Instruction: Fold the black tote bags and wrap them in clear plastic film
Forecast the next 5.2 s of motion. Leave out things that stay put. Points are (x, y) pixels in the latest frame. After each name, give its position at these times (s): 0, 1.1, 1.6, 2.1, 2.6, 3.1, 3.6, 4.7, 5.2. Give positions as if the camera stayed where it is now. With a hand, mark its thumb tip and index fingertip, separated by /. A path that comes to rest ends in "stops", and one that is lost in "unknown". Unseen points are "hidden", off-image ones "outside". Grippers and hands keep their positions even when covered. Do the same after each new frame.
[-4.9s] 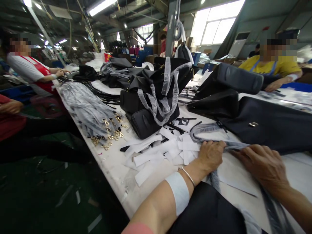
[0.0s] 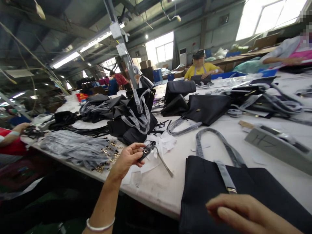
black tote bag with wrapped handles: (234, 198) (247, 213) (247, 203) (254, 193) (266, 191) stops
black leather tag with thin strap: (147, 151) outside (302, 178) (271, 162) (286, 170) (278, 180) (276, 158) (246, 165) (244, 166)
left hand: (145, 154)/(144, 148) (228, 160)/(236, 158) (231, 163)/(238, 161) (234, 155)/(237, 152) (224, 154)/(227, 154) (224, 163)/(228, 163) (220, 151)/(224, 152) (243, 176)/(237, 171) (240, 179)/(236, 172)

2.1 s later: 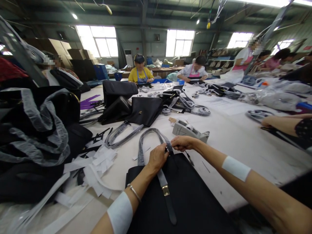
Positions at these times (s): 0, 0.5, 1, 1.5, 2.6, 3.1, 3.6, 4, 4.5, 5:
black tote bag with wrapped handles: (173, 200) (176, 210) stops
black leather tag with thin strap: (185, 150) (191, 154) (189, 163) (188, 145) (173, 161) (172, 161) (173, 160) (173, 161) (172, 162) (171, 163)
left hand: (167, 152)/(169, 149) (160, 155)/(162, 154) (160, 165)/(163, 163) (159, 152)/(162, 151) (172, 171)/(169, 168) (171, 174)/(169, 169) (172, 173)/(168, 168) (170, 169)/(167, 165) (171, 170)/(171, 172) (170, 175)/(170, 176)
right hand: (169, 148)/(174, 147) (180, 153)/(178, 149) (181, 157)/(179, 157) (182, 139)/(183, 141) (171, 168)/(174, 166) (170, 168)/(173, 165) (171, 169)/(173, 164) (171, 166)/(175, 165) (170, 173)/(175, 174) (176, 166)/(179, 172)

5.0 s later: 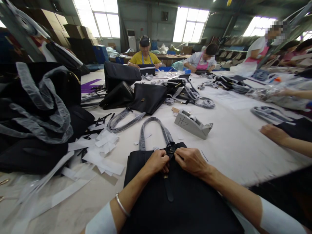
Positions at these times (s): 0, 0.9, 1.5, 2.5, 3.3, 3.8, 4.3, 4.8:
black leather tag with thin strap: (171, 150) (175, 155) (176, 164) (183, 172) (184, 163) (181, 166) (179, 172) (178, 172)
left hand: (169, 160)/(169, 161) (177, 162)/(175, 166) (180, 152)/(178, 157) unknown
right hand: (177, 153)/(179, 159) (175, 147)/(175, 155) (172, 163)/(178, 167) (179, 182)/(190, 180) (186, 169)/(184, 170) (179, 176)/(179, 170) (176, 166)/(180, 168) (174, 166)/(181, 169)

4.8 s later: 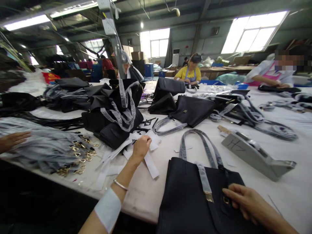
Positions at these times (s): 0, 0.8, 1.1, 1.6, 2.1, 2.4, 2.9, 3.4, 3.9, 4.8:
black leather tag with thin strap: (226, 202) (225, 175) (222, 161) (220, 166) (219, 168) (217, 170) (219, 172) (220, 177) (221, 179) (222, 182)
small translucent white sleeve: (149, 138) (176, 146) (203, 173) (205, 173) (205, 173) (205, 179) (211, 182) (215, 184) (217, 183) (219, 188)
left hand: (151, 141)/(151, 142) (184, 140)/(180, 144) (211, 167)/(206, 171) (208, 171)/(208, 174) (208, 172)/(208, 174) (211, 175)/(208, 175) (221, 175)/(214, 177) (224, 171)/(217, 173) (227, 172)/(219, 173) (231, 178)/(220, 179)
right hand: (221, 191)/(231, 201) (226, 170)/(227, 174) (230, 160)/(231, 162) (228, 163)/(229, 166) (226, 166)/(228, 170) (222, 167)/(224, 175) (223, 167)/(222, 174) (222, 169)/(224, 174) (225, 175)/(227, 179) (227, 179)/(226, 180)

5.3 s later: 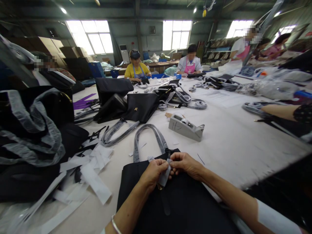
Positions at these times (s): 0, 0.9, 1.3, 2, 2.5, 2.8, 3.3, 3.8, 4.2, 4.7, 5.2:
black leather tag with thin strap: (167, 168) (164, 171) (167, 171) (163, 171) (163, 172) (162, 173) (163, 174) (163, 174) (160, 174) (165, 176) (165, 178)
small translucent white sleeve: (165, 174) (162, 176) (166, 175) (162, 175) (162, 176) (161, 176) (162, 178) (162, 178) (160, 178) (164, 180) (164, 182)
gray tape dispenser: (186, 128) (186, 128) (186, 128) (184, 129) (182, 133) stops
piece of clear tape: hidden hidden hidden hidden hidden (195, 137) (198, 156) (166, 166) (163, 166) (166, 165) (167, 166)
left hand: (172, 162)/(169, 166) (170, 164)/(163, 164) (169, 164)/(166, 167) (167, 164)/(164, 166) (167, 164)/(164, 166) (167, 165)/(164, 166) (167, 166)/(164, 167) (166, 167)/(165, 169) (168, 165)/(165, 169) (167, 169)/(167, 172) (167, 171)/(166, 172)
right hand: (169, 164)/(171, 162) (166, 162)/(170, 164) (166, 160)/(169, 162) (198, 124)/(195, 127) (190, 133)/(190, 134) (197, 138)/(197, 139) (196, 151)/(197, 153) (165, 165)/(171, 168) (166, 166)/(170, 168) (161, 165)/(164, 165) (173, 161)/(173, 160)

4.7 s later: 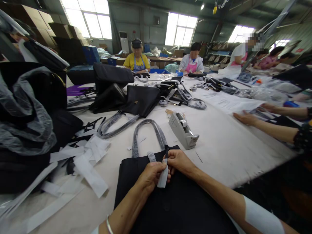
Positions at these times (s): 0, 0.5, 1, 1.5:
right hand: (161, 161)/(163, 160) (173, 157)/(172, 156) (167, 159)/(164, 159) (171, 166)/(168, 167)

